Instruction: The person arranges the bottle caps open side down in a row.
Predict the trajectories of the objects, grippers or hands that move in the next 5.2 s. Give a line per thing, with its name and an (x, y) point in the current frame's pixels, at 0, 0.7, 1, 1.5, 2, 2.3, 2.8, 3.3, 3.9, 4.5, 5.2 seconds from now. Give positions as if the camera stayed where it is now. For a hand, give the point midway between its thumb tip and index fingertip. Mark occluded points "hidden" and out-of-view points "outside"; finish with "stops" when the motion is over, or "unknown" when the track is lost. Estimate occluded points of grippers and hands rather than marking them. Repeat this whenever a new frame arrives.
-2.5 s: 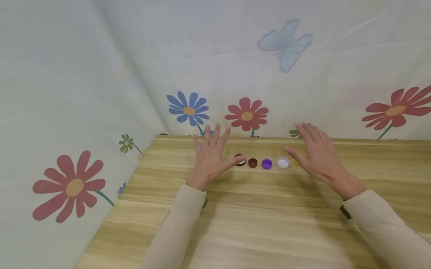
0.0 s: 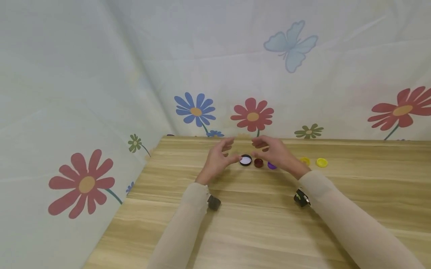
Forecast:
left hand: (233, 147) (235, 152) (237, 155) stops
right hand: (247, 147) (244, 154) (246, 156) (246, 157) (243, 158) (242, 157) (242, 153) (242, 151) (244, 155) stops

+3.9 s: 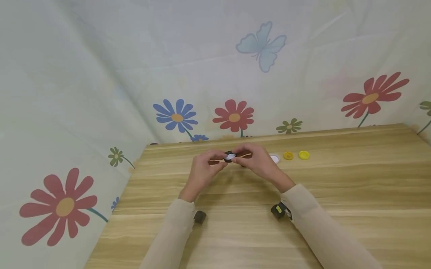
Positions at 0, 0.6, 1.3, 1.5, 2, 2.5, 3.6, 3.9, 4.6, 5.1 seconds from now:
black bottle cap with white liner: (230, 157) (231, 158) (231, 158) (231, 158) (231, 158) (230, 160) (229, 169) (229, 171) stops
left hand: (223, 159) (223, 159) (223, 158) (223, 156) (225, 159) (224, 161) (224, 169) stops
right hand: (228, 156) (229, 158) (230, 158) (230, 158) (230, 156) (228, 160) (229, 169) stops

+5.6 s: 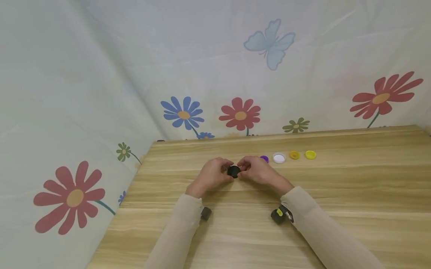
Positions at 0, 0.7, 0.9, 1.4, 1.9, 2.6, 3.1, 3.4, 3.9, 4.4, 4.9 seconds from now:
left hand: (229, 170) (232, 157) (235, 154) (239, 150) (241, 153) (244, 157) stops
right hand: (234, 169) (242, 153) (244, 152) (246, 149) (248, 152) (248, 158) (246, 159) (245, 158) (246, 154) stops

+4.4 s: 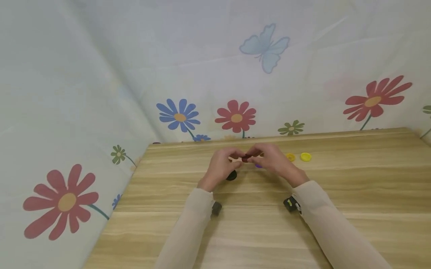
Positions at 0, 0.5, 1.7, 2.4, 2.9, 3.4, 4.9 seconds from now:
right hand: (242, 157) (244, 157) (244, 156) (245, 153) (244, 155) (244, 159) (243, 167)

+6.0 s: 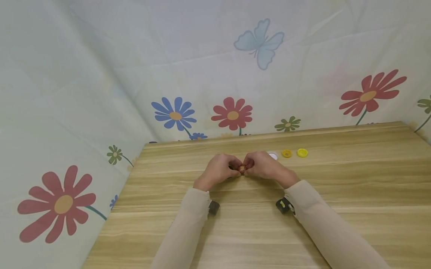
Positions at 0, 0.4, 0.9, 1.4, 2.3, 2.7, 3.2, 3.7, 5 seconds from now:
left hand: (237, 169) (237, 169) (237, 170) (239, 162) (249, 158) (249, 160) (248, 163) (249, 162) (247, 158)
right hand: (240, 169) (240, 170) (240, 170) (244, 162) (255, 157) (254, 159) (253, 162) (252, 162) (252, 158)

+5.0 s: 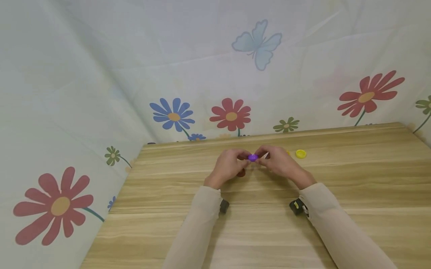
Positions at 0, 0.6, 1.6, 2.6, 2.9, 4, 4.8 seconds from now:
purple bottle cap: (253, 158) (253, 157) (252, 157) (253, 160) (253, 160) (254, 167) (254, 169)
left hand: (246, 159) (245, 157) (247, 156) (248, 161) (248, 162) (249, 167) (249, 168)
right hand: (250, 159) (250, 158) (251, 155) (251, 161) (251, 162) (252, 168) (252, 169)

